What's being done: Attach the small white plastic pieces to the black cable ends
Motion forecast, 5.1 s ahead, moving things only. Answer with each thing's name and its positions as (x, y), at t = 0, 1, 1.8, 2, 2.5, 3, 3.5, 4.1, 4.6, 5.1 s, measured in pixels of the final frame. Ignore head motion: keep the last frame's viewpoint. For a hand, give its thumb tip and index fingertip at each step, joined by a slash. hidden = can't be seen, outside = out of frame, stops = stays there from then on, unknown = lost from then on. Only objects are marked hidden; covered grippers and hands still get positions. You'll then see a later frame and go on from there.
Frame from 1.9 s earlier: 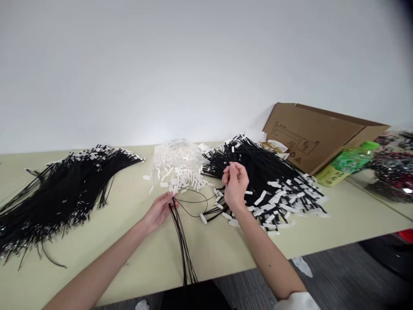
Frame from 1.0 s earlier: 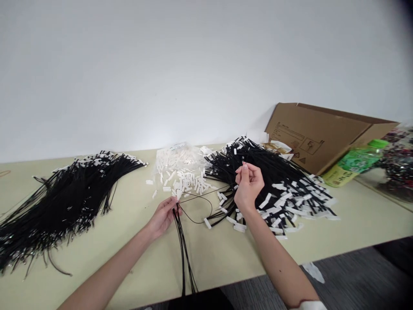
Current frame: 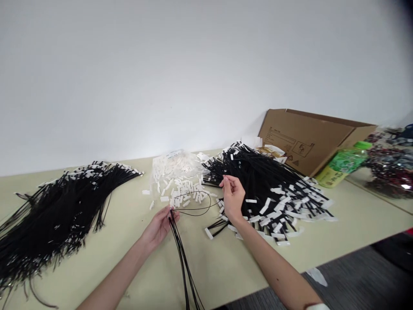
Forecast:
left hand: (172, 208)/(173, 208) (173, 208)/(173, 210) (177, 210)/(179, 213) stops
right hand: (225, 179)/(223, 179) (212, 191)/(207, 191) (199, 203)/(194, 202) (194, 208)/(192, 209) (193, 209)/(194, 214) stops

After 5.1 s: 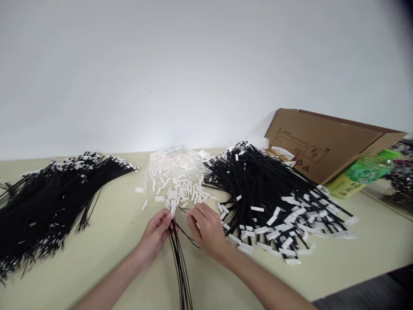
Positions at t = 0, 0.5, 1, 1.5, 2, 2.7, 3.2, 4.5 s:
bundle of thin black cables: (177, 250) (178, 249) (178, 249) (177, 249) (177, 249) (178, 260) (177, 265) (183, 270)
left hand: (174, 216)/(175, 220) (175, 216)/(176, 220) (174, 215)/(176, 220) (174, 216)/(175, 220) (175, 216)/(176, 224) (178, 220)/(177, 228) (168, 212)/(170, 213) (176, 217)/(176, 220)
right hand: (190, 216)/(188, 222) (190, 217)/(189, 225) (189, 217)/(188, 224) (190, 217)/(189, 225) (189, 217)/(188, 221) (189, 220)/(190, 229) (183, 229)/(173, 224) (179, 229)/(174, 229)

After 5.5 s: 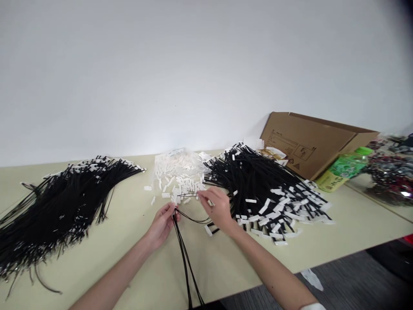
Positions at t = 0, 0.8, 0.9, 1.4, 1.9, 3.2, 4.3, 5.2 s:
small white plastic connector: (175, 201) (179, 201) (179, 201) (180, 203) (183, 205) (181, 202) (179, 202) (177, 202)
left hand: (177, 206)/(177, 208) (181, 208)/(180, 210) (181, 208)/(180, 211) (182, 208)/(181, 213) (183, 210)/(183, 215) (182, 208)/(183, 212) (181, 208)/(183, 210) (179, 206)/(180, 209)
right hand: (203, 195)/(198, 194) (193, 204)/(191, 206) (192, 205)/(192, 207) (192, 206)/(191, 208) (192, 207)/(190, 209) (189, 213)/(184, 206) (185, 222)/(180, 224) (217, 183)/(212, 180)

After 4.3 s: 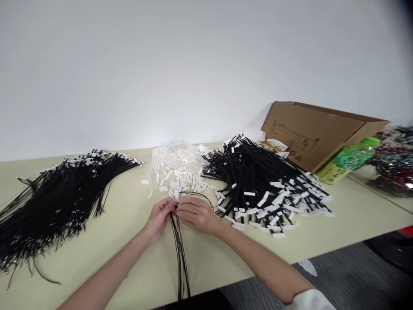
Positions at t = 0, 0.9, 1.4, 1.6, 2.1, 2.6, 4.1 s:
right hand: (181, 216)/(176, 218) (214, 176)/(209, 173) (192, 197)/(193, 203) (191, 198)/(192, 204) (191, 199)/(192, 204) (191, 198)/(190, 203) (189, 204)/(187, 208)

